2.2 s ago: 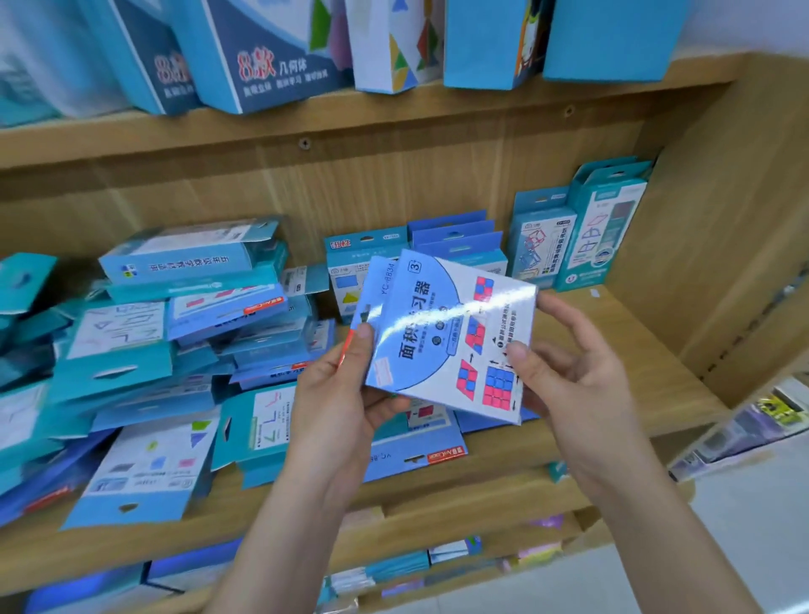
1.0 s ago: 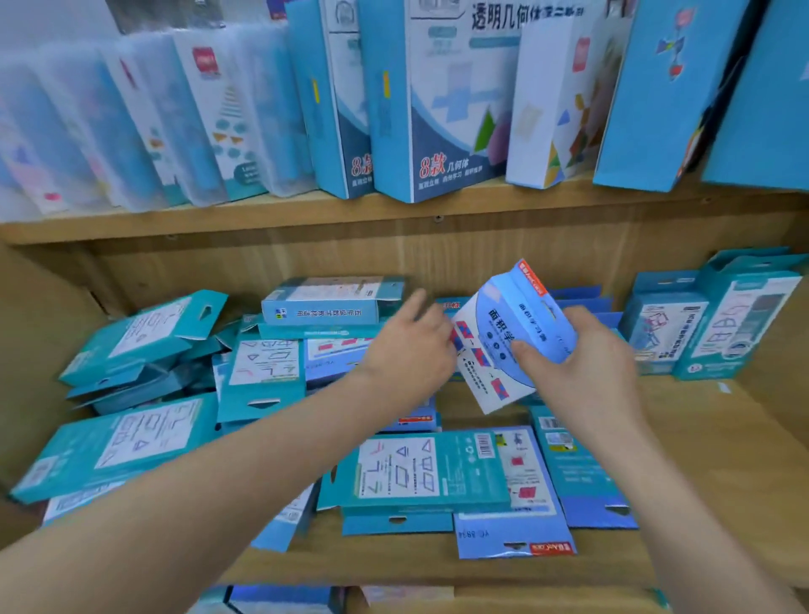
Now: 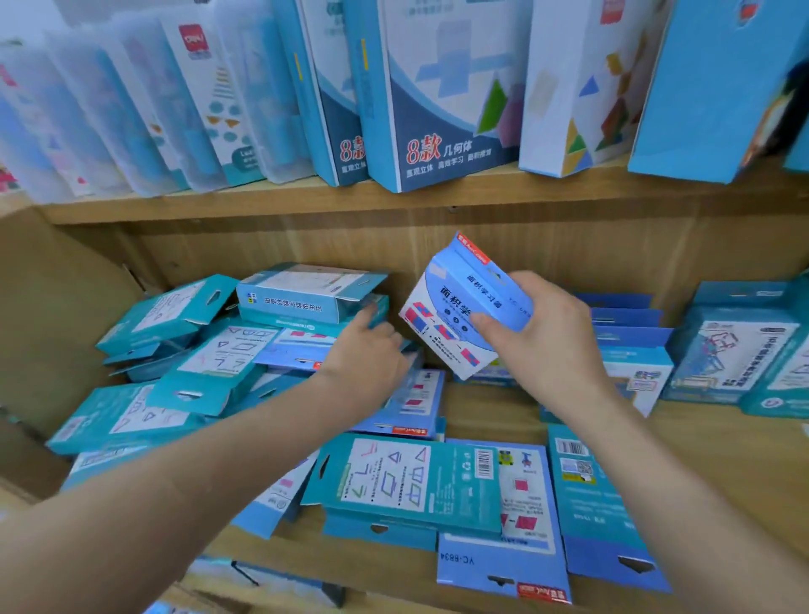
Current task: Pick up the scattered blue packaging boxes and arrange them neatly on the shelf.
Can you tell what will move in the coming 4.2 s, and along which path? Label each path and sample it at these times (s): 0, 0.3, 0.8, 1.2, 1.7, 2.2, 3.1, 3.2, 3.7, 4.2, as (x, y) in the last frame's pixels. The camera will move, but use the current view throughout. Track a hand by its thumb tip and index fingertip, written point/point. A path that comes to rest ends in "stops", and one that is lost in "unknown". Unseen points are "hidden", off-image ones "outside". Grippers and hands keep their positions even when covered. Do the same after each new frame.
blue and white area-learning box: (464, 310) (427, 304) (416, 319) (430, 324) (448, 338) (445, 325) (436, 320) (435, 318) (431, 339) (441, 330)
left hand: (382, 366)/(390, 357) (386, 387)/(423, 365) (375, 394)/(396, 386) (391, 405)/(406, 370) (443, 323)/(458, 273) (438, 309)/(446, 274) (399, 395)/(422, 357) (391, 399)/(414, 372) (380, 401)/(393, 377) (434, 367)/(460, 335)
right hand: (476, 313)/(488, 292) (437, 300)/(451, 277) (424, 314)/(430, 261) (446, 337)/(448, 273) (507, 324)/(472, 270) (550, 333)/(520, 310) (451, 308)/(448, 265) (451, 310)/(448, 265) (446, 326)/(437, 285) (534, 269)/(552, 236)

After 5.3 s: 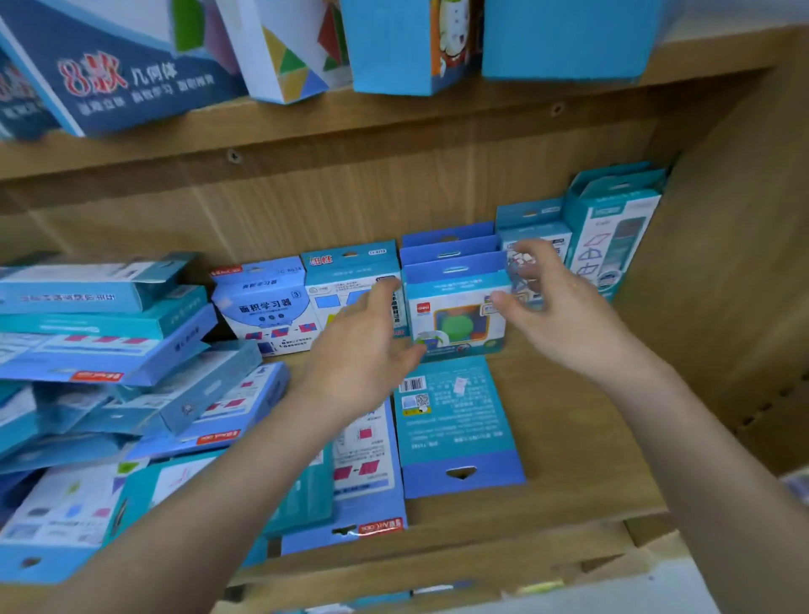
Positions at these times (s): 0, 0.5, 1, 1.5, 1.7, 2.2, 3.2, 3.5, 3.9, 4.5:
teal Deli box with blue tab and window: (454, 423) (455, 401) (485, 400) (469, 339) (464, 335) (458, 328) stops
long teal magnetic geometry box: (215, 494) (215, 494) (215, 494) (215, 494) (215, 494) (215, 494) (220, 501) (202, 503) (162, 555) (146, 548)
left hand: (426, 337)/(399, 279) (432, 472)/(444, 449) (457, 386)/(445, 342) (444, 355)/(416, 316) (443, 360)/(411, 301) (435, 347)/(416, 301) (267, 534)/(259, 459) (213, 557)/(208, 500) (64, 608)/outside (73, 585)/(120, 533)
right hand: (493, 290)/(509, 246) (489, 491)/(464, 419) (520, 370)/(519, 340) (502, 334)/(508, 295) (485, 306)/(489, 290) (474, 285)/(492, 275) (314, 512)/(307, 448) (255, 543)/(245, 425) outside/(204, 506) (197, 573)/(218, 526)

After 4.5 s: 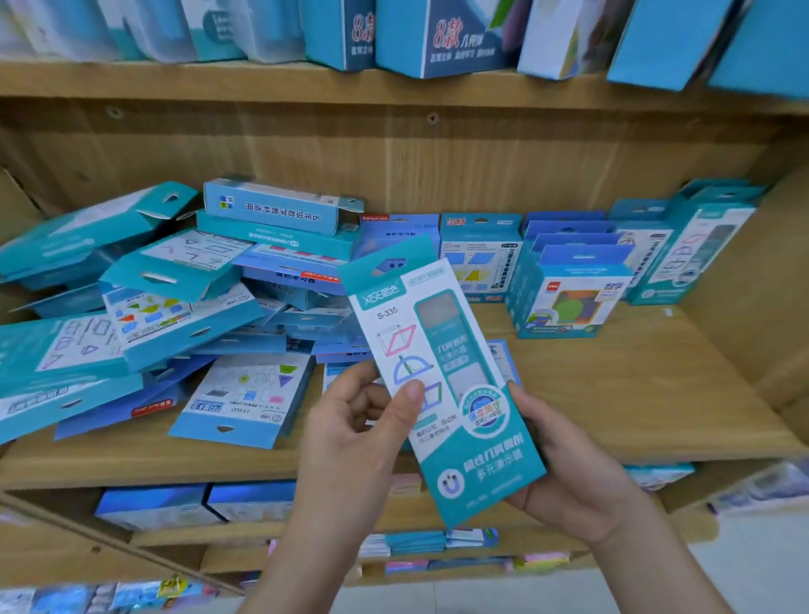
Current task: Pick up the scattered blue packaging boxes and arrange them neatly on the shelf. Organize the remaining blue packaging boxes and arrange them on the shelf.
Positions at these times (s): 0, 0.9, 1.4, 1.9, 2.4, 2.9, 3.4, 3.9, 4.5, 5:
long teal magnetic geometry box: (445, 380) (733, 301) (751, 250) (738, 238) (733, 244) stops
long teal magnetic geometry box: (181, 262) (181, 262) (181, 262) (181, 262) (181, 262) (181, 262) (196, 262) (210, 261) (86, 160) (43, 167)
blue and white area-learning box: (293, 268) (293, 268) (293, 268) (293, 268) (293, 268) (293, 268) (293, 268) (293, 268) (296, 260) (304, 218)
left hand: (425, 385)/(420, 370) (712, 306)/(683, 304) (701, 269)/(688, 246) (687, 257)/(672, 250) (613, 274)/(592, 221) (556, 282)/(556, 231) (270, 248)/(266, 208) (204, 296)/(214, 230) outside outside
right hand: (500, 394)/(447, 392) outside/(799, 317) (756, 271)/(776, 217) (732, 251)/(763, 199) (700, 243)/(708, 200) (629, 274)/(628, 224) (394, 253)/(381, 178) (272, 291)/(259, 198) (314, 269)/(304, 251) (307, 210)/(295, 208)

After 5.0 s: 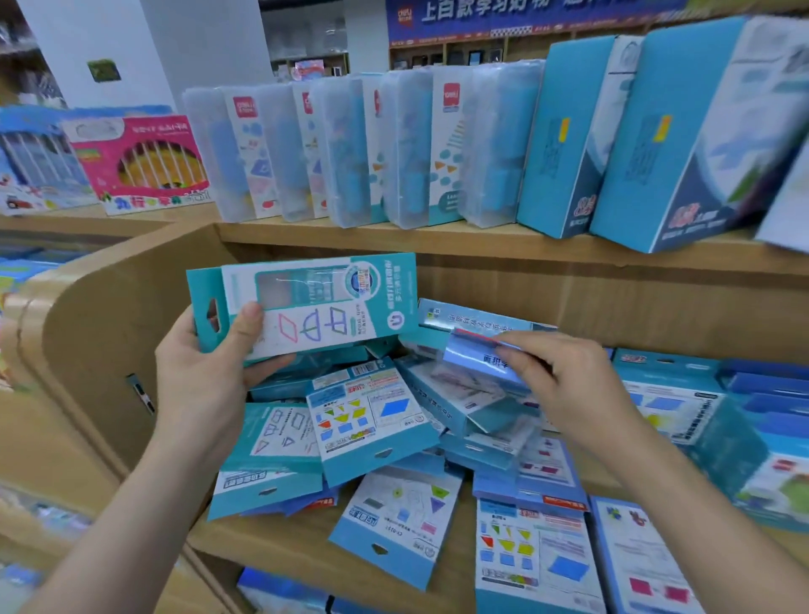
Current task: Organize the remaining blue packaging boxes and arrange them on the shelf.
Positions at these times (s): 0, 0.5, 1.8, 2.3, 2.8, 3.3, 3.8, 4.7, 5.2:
long teal magnetic geometry box: (307, 304) (343, 317) outside outside outside outside outside outside outside
blue and white area-learning box: (493, 357) (576, 342) outside (794, 534) outside outside outside outside outside
left hand: (249, 301)/(248, 292) (281, 305)/(286, 301) outside outside/(789, 464) outside outside outside outside (677, 496)/(683, 447)
right hand: (500, 353)/(487, 347) (637, 315)/(605, 315) outside outside outside outside outside outside outside

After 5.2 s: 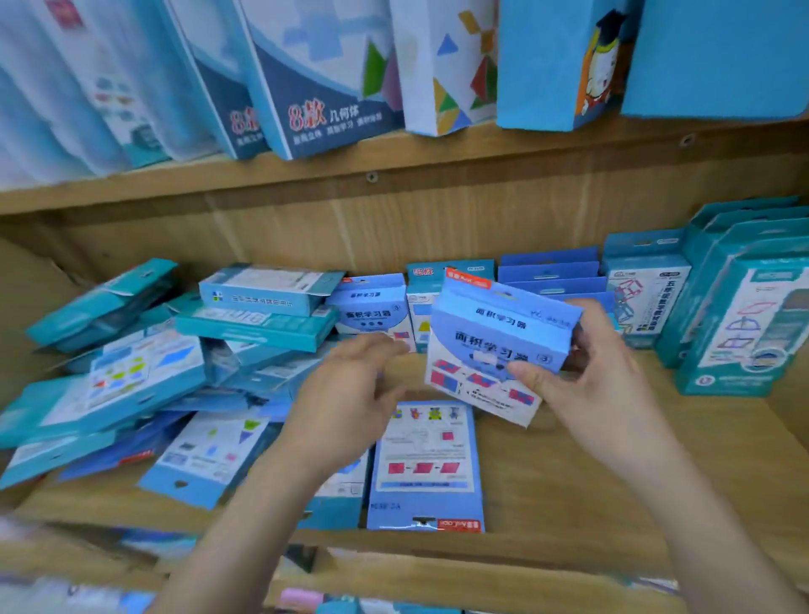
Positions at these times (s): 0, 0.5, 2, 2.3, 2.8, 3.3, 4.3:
blue and white area-learning box: (497, 348) (377, 324) (344, 317) (337, 303) stops
blue and white area-learning box: (425, 465) (425, 465) (425, 465) (425, 465) (415, 453) (457, 412) (398, 345)
gray-blue math kit box with white label: hidden hidden (305, 384) (302, 385) (284, 394) (265, 393) (321, 384)
blue and white area-learning box: hidden hidden (317, 430) (315, 437) (316, 439) (247, 459) (317, 444)
left hand: (401, 385)/(410, 342) (342, 415)/(344, 366) (277, 454)/(292, 429) (289, 497)/(292, 449) (329, 488)/(345, 444) (375, 419)/(381, 372) (315, 440)/(316, 386)
right hand: (508, 366)/(534, 319) (405, 328)/(407, 276) (378, 321)/(381, 261) (367, 440)/(370, 364) (434, 512)/(409, 451) (509, 379)/(491, 412) (410, 338)/(433, 314)

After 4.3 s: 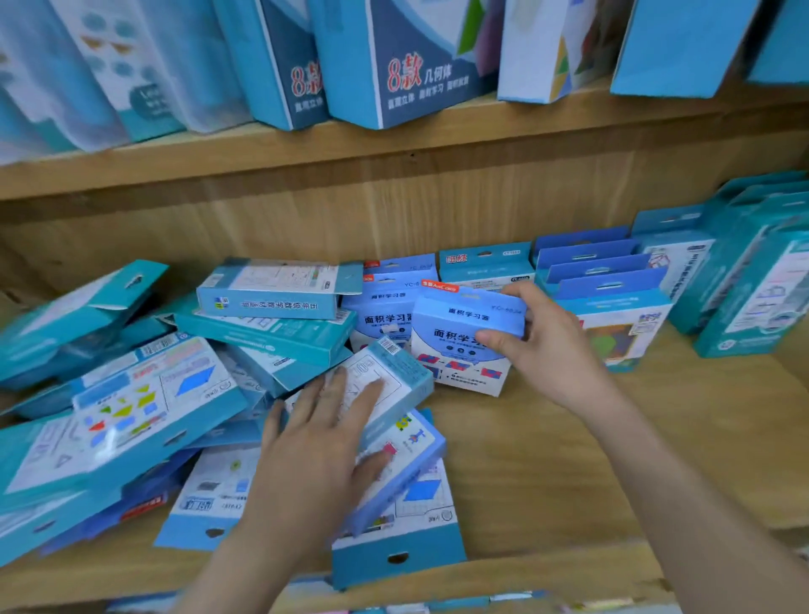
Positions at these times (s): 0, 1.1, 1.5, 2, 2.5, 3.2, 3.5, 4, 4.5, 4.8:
blue and white area-learning box: (465, 339) (403, 336) (417, 347) stops
gray-blue math kit box with cube drawings: (276, 289) (276, 289) (266, 290) (278, 253) (253, 310) (464, 377) (716, 388) (795, 389) (716, 317) (710, 291)
gray-blue math kit box with white label: (367, 390) (357, 427) (341, 430) (329, 431) stops
blue and white area-learning box: (398, 458) (368, 499) (355, 502) stops
left hand: (382, 454)/(368, 393) (335, 491)/(348, 441) (340, 294)/(319, 274) (227, 264)/(257, 234) (78, 260)/(125, 255) (456, 405)/(432, 297) (727, 418)/(790, 309) (790, 398)/outside (584, 323)/(615, 255) (583, 323)/(610, 254)
right hand: (474, 330)/(495, 303) (432, 336)/(444, 272) (356, 438)/(364, 366) (325, 386)/(355, 283) (295, 338)/(296, 304) (554, 406)/(542, 363) (761, 403)/outside (802, 385)/(800, 316) (737, 303)/(715, 245) (733, 284)/(713, 223)

